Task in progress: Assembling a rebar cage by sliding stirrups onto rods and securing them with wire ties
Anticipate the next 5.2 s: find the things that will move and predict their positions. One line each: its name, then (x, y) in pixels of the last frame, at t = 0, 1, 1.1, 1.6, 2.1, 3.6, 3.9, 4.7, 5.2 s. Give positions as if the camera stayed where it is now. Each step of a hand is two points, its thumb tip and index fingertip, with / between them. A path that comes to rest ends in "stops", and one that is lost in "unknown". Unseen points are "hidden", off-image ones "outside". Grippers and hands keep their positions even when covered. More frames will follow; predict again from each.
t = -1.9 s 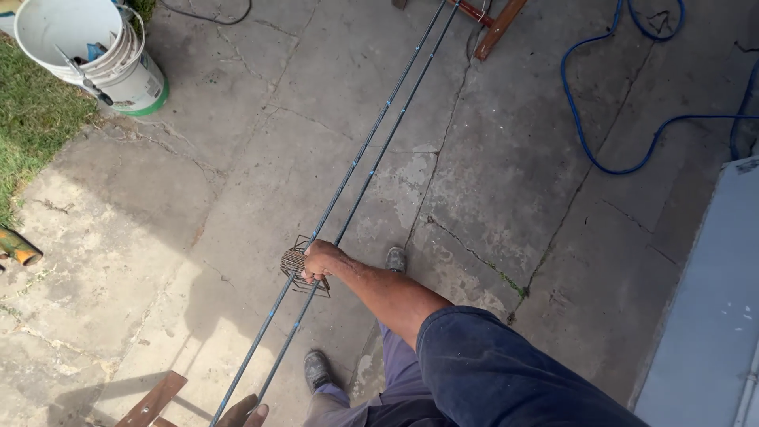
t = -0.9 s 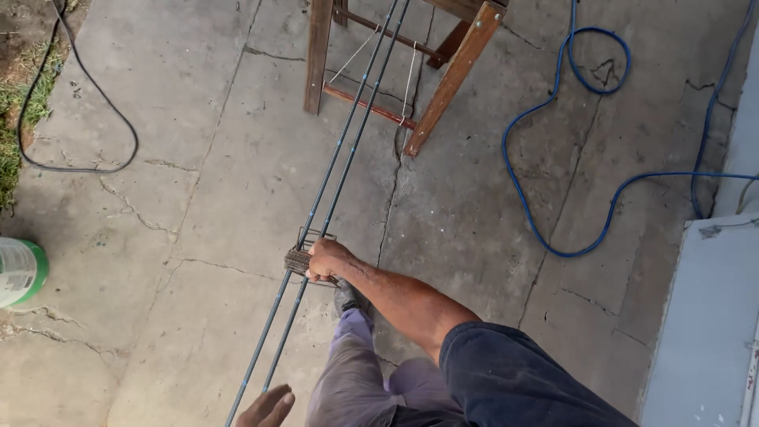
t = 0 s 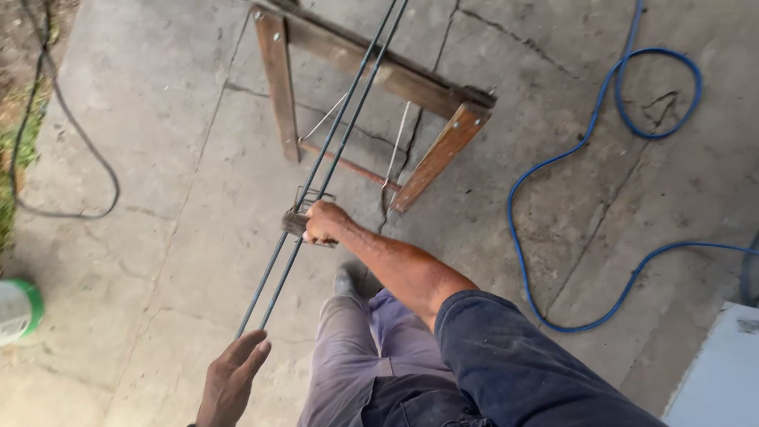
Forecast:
large bundle of wire stirrups: (305, 221) (325, 148) (323, 147) (330, 132) (339, 121) (325, 151) (324, 153) (329, 167) (308, 205)
long ribbed rebar rod: (326, 184) (326, 184) (326, 184) (326, 184) (326, 184) (330, 100) (338, 111) outside outside
left hand: (267, 344)/(268, 334) (326, 152)/(333, 164) (331, 150)/(337, 154) (346, 129)/(346, 128) (349, 116)/(351, 116) (330, 147)/(329, 146) (329, 150)/(328, 149) (337, 158)/(333, 159) (315, 190)/(311, 192)
right hand: (307, 239)/(308, 215) (333, 168)/(336, 166) (332, 164)/(336, 163) (350, 141)/(360, 148) (363, 121)/(362, 126) (399, 24)/(405, 29) (399, 33)/(404, 35) (350, 161)/(349, 161) (353, 147)/(353, 144)

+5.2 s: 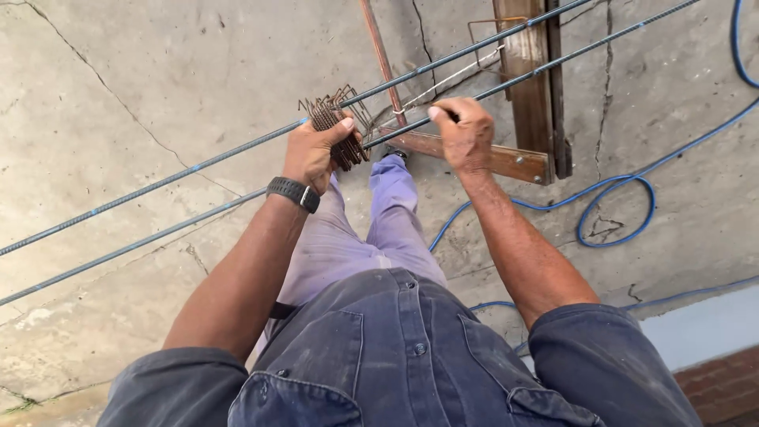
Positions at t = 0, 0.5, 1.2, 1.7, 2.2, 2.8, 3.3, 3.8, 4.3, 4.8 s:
large bundle of wire stirrups: (336, 126) (289, 143) (240, 174) (210, 187) (154, 196) (118, 214) (122, 212) (80, 235) (28, 252) outside
square wire stirrup: hidden hidden hidden hidden (231, 170) (219, 175) (225, 172) (225, 162) (228, 155) (228, 155)
square wire stirrup: hidden hidden hidden hidden hidden hidden hidden hidden (129, 210) (154, 199)
left hand: (357, 119)/(349, 112) (315, 143)/(306, 136) (262, 165)/(251, 160) (230, 180)/(228, 172) (184, 206)/(184, 194) (144, 217)/(143, 205) (144, 216)/(142, 206) (107, 233)/(100, 224) (49, 245)/(37, 245) outside
right hand: (432, 110)/(434, 106) (317, 164)/(315, 157) (319, 160)/(322, 158) (233, 207)/(233, 199) (191, 225)/(194, 223) (186, 220)/(190, 218) (188, 224)/(192, 222) (190, 213)/(198, 209) (93, 261)/(95, 253) (110, 247)/(116, 240)

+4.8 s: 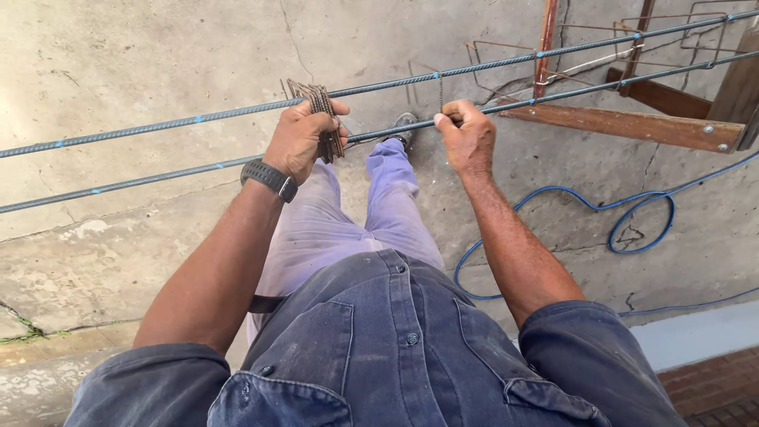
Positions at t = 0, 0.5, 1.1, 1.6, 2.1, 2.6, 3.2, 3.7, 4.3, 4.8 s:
large bundle of wire stirrups: (320, 116) (292, 117) (223, 131) (173, 139) (55, 160) (47, 157) outside outside outside outside
square wire stirrup: hidden (321, 108) (328, 107) (336, 101) stops
square wire stirrup: hidden hidden hidden hidden hidden (94, 148) (105, 152) (69, 149) stops
left hand: (336, 129)/(344, 111) (327, 132)/(318, 120) (242, 131)/(245, 119) (204, 143)/(200, 135) (80, 166)/(89, 147) (84, 174)/(77, 162) outside outside outside outside
right hand: (440, 117)/(443, 112) (321, 153)/(325, 142) (324, 142)/(330, 134) (202, 165)/(206, 156) (208, 158)/(213, 153) (86, 200)/(90, 183) (95, 184)/(95, 175) outside outside outside

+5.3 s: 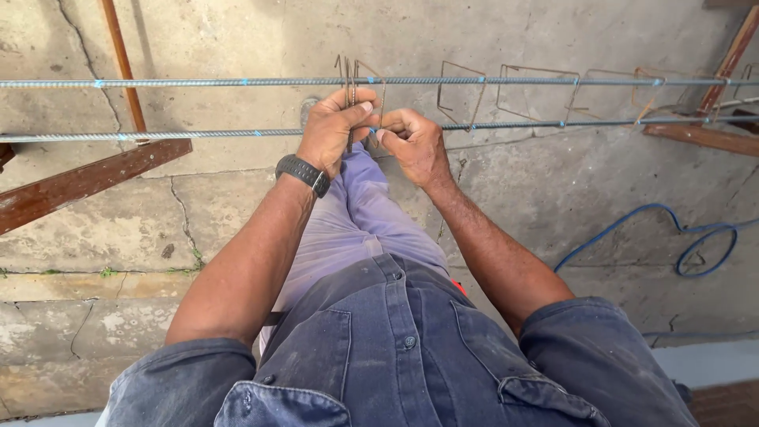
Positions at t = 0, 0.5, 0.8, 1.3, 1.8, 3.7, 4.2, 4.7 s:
large bundle of wire stirrups: (347, 97) (291, 102) (286, 95) (171, 106) (134, 98) hidden hidden hidden
square wire stirrup: (370, 93) (365, 92) (349, 92) (349, 92) (349, 92) hidden hidden hidden
square wire stirrup: hidden hidden (297, 106) (238, 94) (236, 94) hidden hidden hidden
left hand: (371, 106)/(371, 96) (302, 105)/(309, 94) (294, 105)/(301, 94) (193, 118)/(204, 109) (126, 119)/(132, 106) unknown
right hand: (379, 135)/(380, 123) (375, 118)/(378, 110) (302, 129)/(302, 122) (268, 124)/(266, 122) (259, 121)/(261, 118) (456, 325)/(453, 331) unknown

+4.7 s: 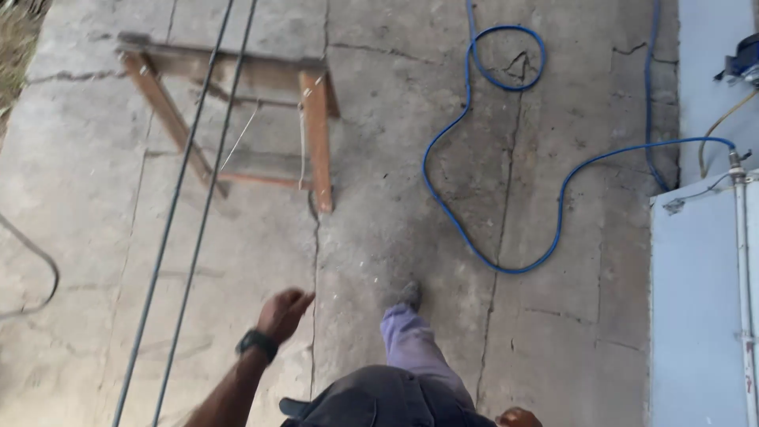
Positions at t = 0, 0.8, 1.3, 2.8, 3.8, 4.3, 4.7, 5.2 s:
left hand: (314, 299)/(306, 314) (375, 36)/(372, 55) outside outside outside outside outside outside
right hand: (501, 400)/(507, 407) (535, 156)/(541, 160) (518, 30)/(525, 38) outside outside outside outside outside

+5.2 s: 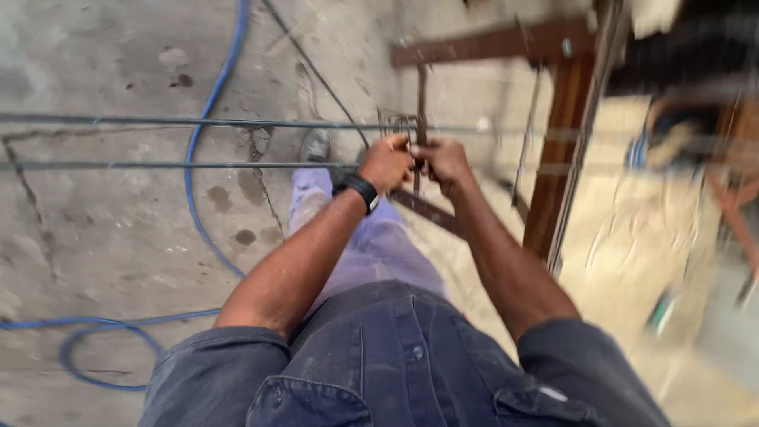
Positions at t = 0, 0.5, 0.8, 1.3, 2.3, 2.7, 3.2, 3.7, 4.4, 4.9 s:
small bundle of wire stirrups: (403, 136) (324, 151) (215, 127) (1, 130) outside outside outside outside outside outside
left hand: (406, 160)/(413, 148) (249, 229)/(255, 216) (132, 296)/(141, 286) outside outside outside outside outside outside outside
right hand: (411, 154)/(415, 151) (310, 137)/(318, 131) (201, 122)/(204, 124) outside outside outside outside outside outside outside

